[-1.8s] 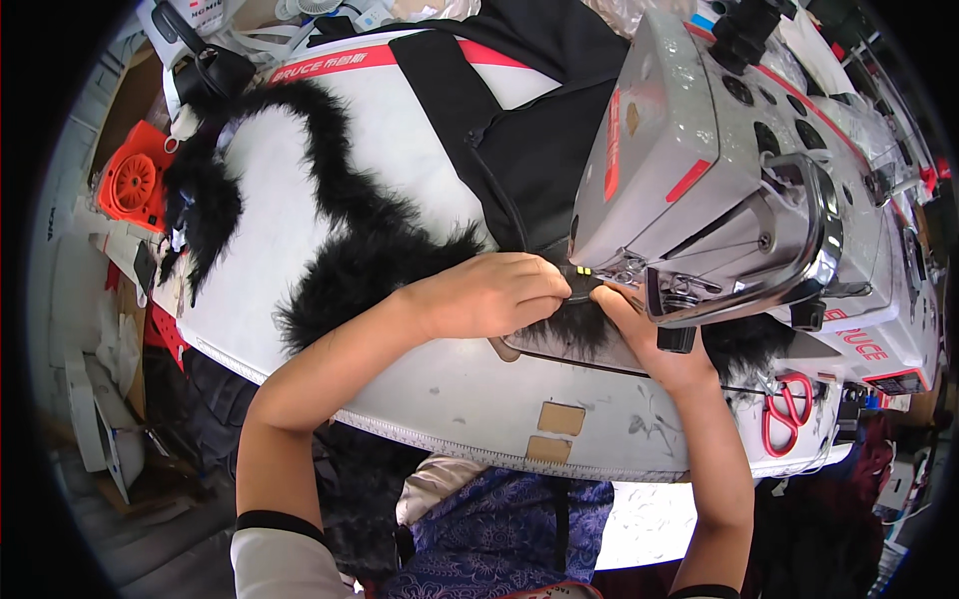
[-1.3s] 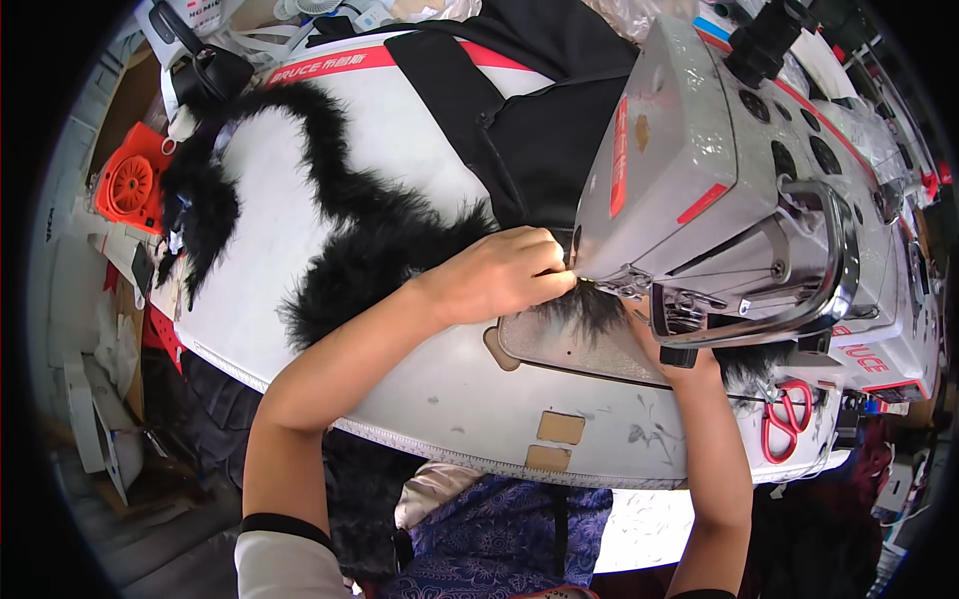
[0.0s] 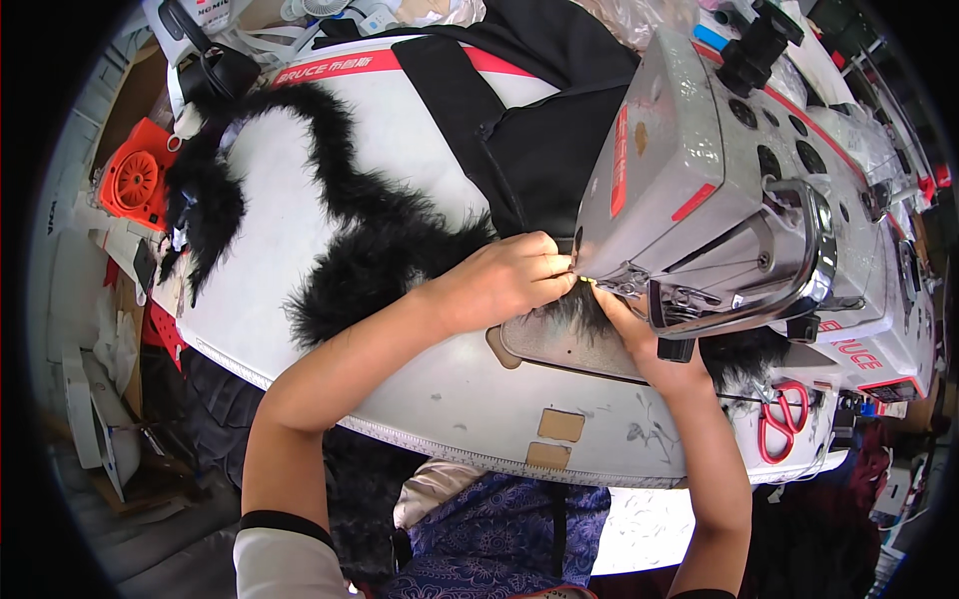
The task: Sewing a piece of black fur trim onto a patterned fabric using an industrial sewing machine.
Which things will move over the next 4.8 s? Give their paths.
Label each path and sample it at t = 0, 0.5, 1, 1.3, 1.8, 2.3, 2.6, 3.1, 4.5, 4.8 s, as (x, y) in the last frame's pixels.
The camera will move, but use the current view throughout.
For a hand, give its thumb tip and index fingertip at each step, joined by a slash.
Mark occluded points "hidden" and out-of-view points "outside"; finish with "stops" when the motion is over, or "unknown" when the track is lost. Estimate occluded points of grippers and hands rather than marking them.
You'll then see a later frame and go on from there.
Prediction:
black fur trim strip: (378, 262) (379, 261) (375, 262) (373, 261) (380, 260) (381, 272) (381, 278) (382, 262) (378, 283) (377, 282)
black fabric garment: (542, 147) (541, 146) (544, 145) (543, 144) (540, 153) (534, 164) (528, 178) (529, 174) (525, 187) (524, 186)
left hand: (543, 299)/(564, 283) (545, 295)/(565, 279) (547, 293)/(566, 279) (545, 271)/(550, 266) (532, 307)/(541, 298) (543, 322)/(541, 310) (535, 351)/(552, 334) (520, 308)/(539, 296) (521, 345)/(530, 332) (513, 331)/(535, 323)
right hand: (625, 320)/(604, 298) (629, 317)/(608, 292) (631, 313)/(609, 289) (622, 312)/(606, 284) (609, 320)/(604, 289) (606, 328)/(602, 300) (620, 335)/(611, 307) (612, 361)/(604, 317) (590, 349)/(585, 331) (585, 360)/(579, 339)

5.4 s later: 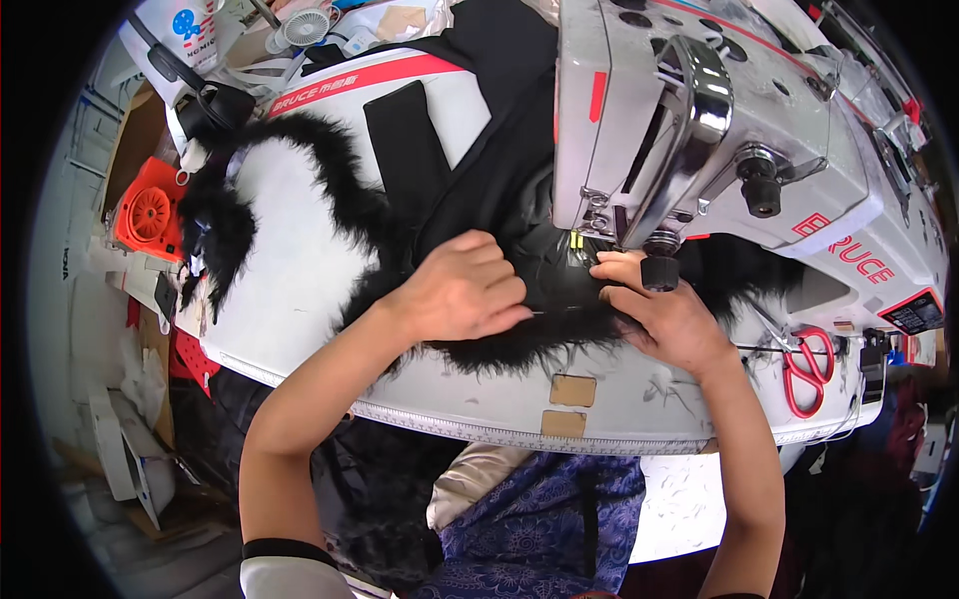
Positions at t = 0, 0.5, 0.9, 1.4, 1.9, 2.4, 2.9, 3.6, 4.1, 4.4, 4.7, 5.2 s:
black fur trim strip: (384, 282) (388, 294) (386, 309) (385, 304) (380, 303) (388, 261) (393, 271) (394, 268) (396, 260) (393, 254) stops
black fabric garment: (502, 162) (499, 167) (490, 172) (500, 166) (500, 163) (512, 139) stops
left hand: (520, 309)/(505, 295) (547, 330)/(553, 299) (558, 317)/(556, 298) (537, 324)/(552, 308) (539, 314)/(552, 304) (544, 259)/(551, 250) (542, 307)/(552, 276) (551, 285)/(558, 262) (549, 270)/(564, 253) (535, 288)/(562, 274) (536, 294)/(554, 283) (536, 271)/(555, 255)
right hand: (622, 320)/(612, 298) (635, 296)/(625, 274) (623, 319)/(589, 276) (611, 328)/(596, 297) (610, 328)/(592, 299) (650, 286)/(616, 252) (636, 282)/(604, 265) (646, 300)/(611, 263) (623, 305)/(610, 274) (623, 300)/(603, 270) (646, 303)/(610, 280) (628, 296)/(633, 288)

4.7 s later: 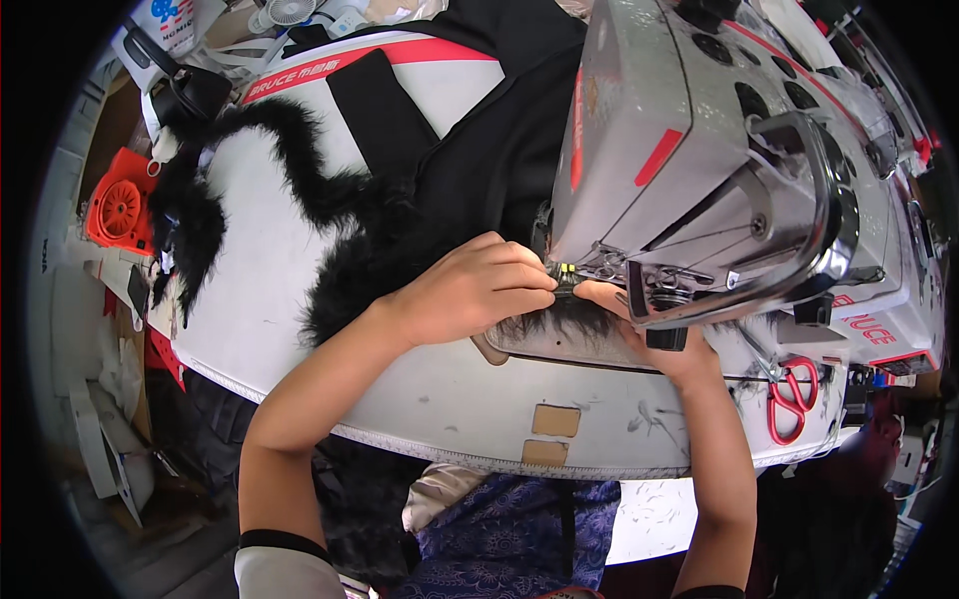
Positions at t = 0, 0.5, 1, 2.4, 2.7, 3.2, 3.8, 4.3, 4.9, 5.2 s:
left hand: (519, 314)/(540, 304) (520, 288)/(542, 273) (526, 284)/(545, 267) (529, 284)/(548, 269) (524, 281)/(547, 265) (522, 281)/(549, 264) (524, 282)/(546, 265) (526, 286)/(546, 264) (523, 261)/(536, 243) (528, 295)/(542, 279)
right hand: (632, 317)/(596, 292) (614, 309)/(618, 298) (618, 299)/(608, 268) (620, 300)/(592, 268) (624, 296)/(595, 265) (620, 294)/(591, 266) (623, 297)/(590, 270) (616, 294)/(591, 269) (615, 294)/(599, 271) (617, 313)/(608, 290)

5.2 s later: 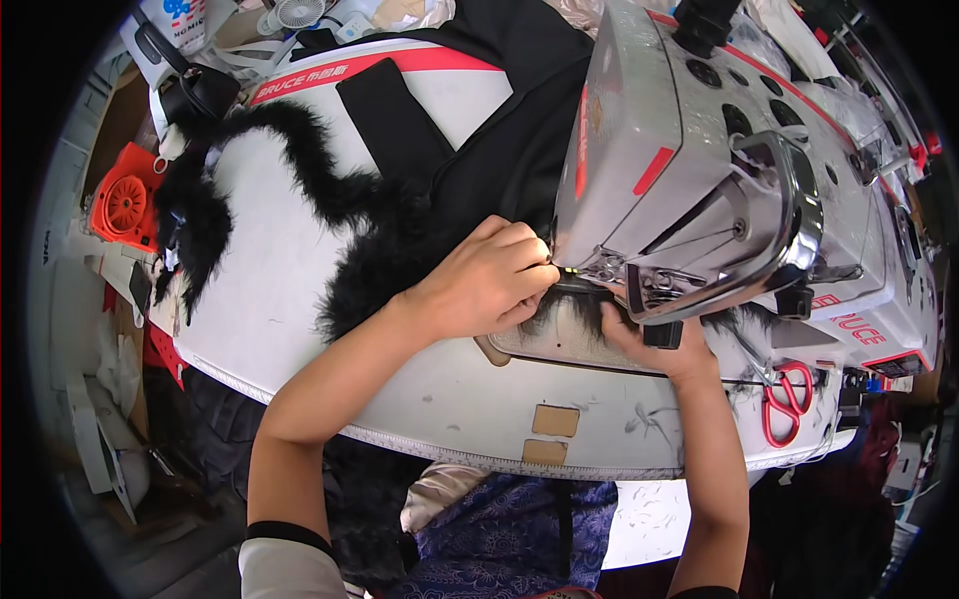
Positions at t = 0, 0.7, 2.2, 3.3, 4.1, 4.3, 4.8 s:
black fur trim strip: (381, 262) (391, 280) (380, 288) (382, 280) (385, 268) stops
black fabric garment: (506, 147) (502, 172) (505, 175) (510, 167) (513, 157) stops
left hand: (530, 299)/(544, 283) (530, 342)/(553, 317) (513, 335)/(533, 319) (530, 325)/(541, 313) (529, 303)/(548, 288) (536, 293)/(550, 278) (544, 292)/(540, 278)
right hand: (616, 319)/(606, 296) (629, 336)/(611, 305) (580, 329)/(583, 298) (596, 331)/(583, 317) (616, 328)/(600, 298) (614, 311)/(620, 279) (627, 303)/(624, 283)

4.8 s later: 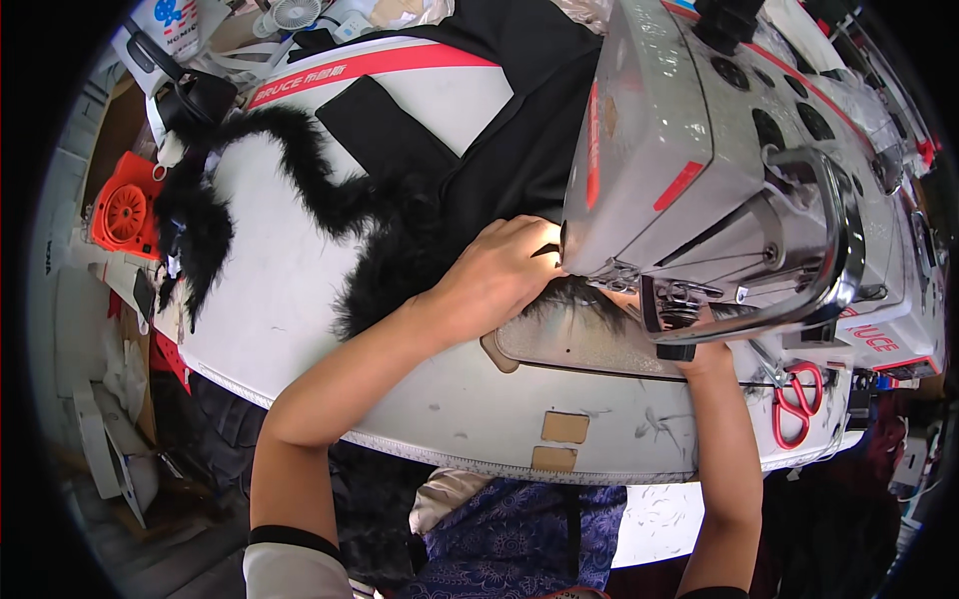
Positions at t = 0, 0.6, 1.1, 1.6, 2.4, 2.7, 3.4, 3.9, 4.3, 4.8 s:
black fur trim strip: (393, 267) (393, 261) (391, 258) (391, 259) (390, 259) (390, 259) (401, 262) (406, 267) (386, 212) (380, 203)
black fabric garment: (517, 147) (518, 146) (518, 144) (518, 143) (518, 144) (520, 143) (522, 146) (529, 157) (538, 152) (556, 117)
left hand: (551, 293)/(547, 280) (544, 281)/(543, 270) (537, 285)/(553, 271) (534, 288)/(559, 272) (537, 289)/(558, 273) (537, 283)/(556, 267) (521, 280)/(541, 264) (520, 295)/(541, 279) (491, 220)/(499, 192) (517, 87)/(526, 78)
right hand: (635, 302)/(632, 281) (624, 312)/(619, 272) (621, 305)/(624, 270) (637, 309)/(636, 273) (622, 299)/(603, 265) (623, 302)/(614, 264) (621, 321)/(628, 309) (648, 306)/(660, 301) (665, 286)/(673, 262) (665, 323)/(667, 301)

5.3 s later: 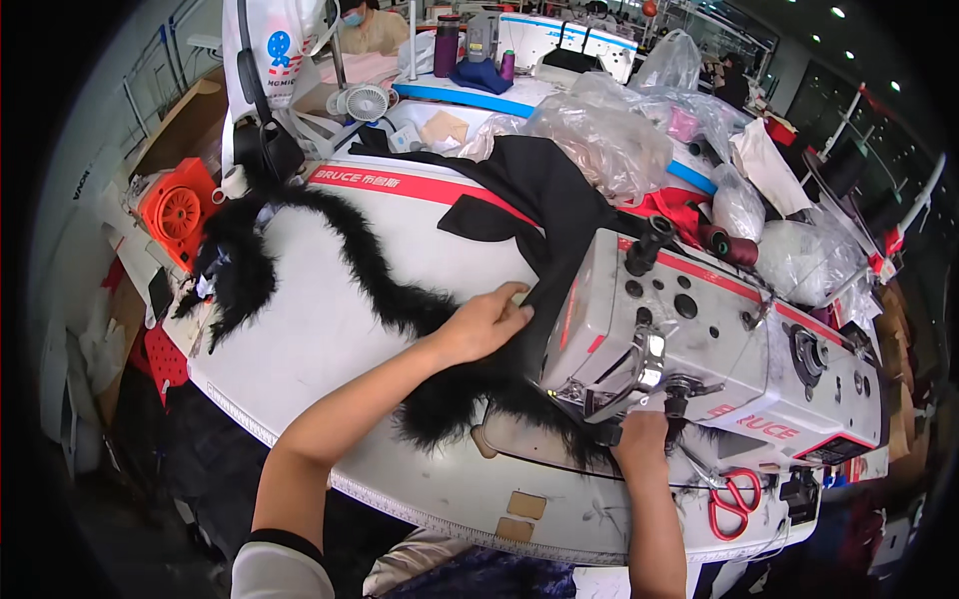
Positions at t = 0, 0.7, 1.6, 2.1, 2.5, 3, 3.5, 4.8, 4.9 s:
black fur trim strip: (423, 317) (422, 311) (441, 352) (428, 350) (430, 360) (430, 357) (432, 346) stops
black fabric garment: (562, 247) (542, 244) (527, 285) (530, 293) (527, 302) (527, 303) (527, 296) (533, 292) (533, 291)
left hand: (527, 315)/(524, 290) (485, 339)/(502, 319) (526, 398)/(542, 391) (509, 419)/(522, 406) (525, 424)/(533, 413) (513, 421)/(528, 418) (514, 406)/(531, 400) (529, 395)/(532, 387) (523, 397)/(533, 390)
right hand: (607, 406)/(619, 384) (611, 395)/(623, 386) (586, 431)/(583, 410) (567, 440)/(577, 441) (587, 449)/(577, 430) (568, 441)/(560, 427) (576, 432)/(572, 413) (583, 425)/(576, 399) (589, 427)/(580, 401)

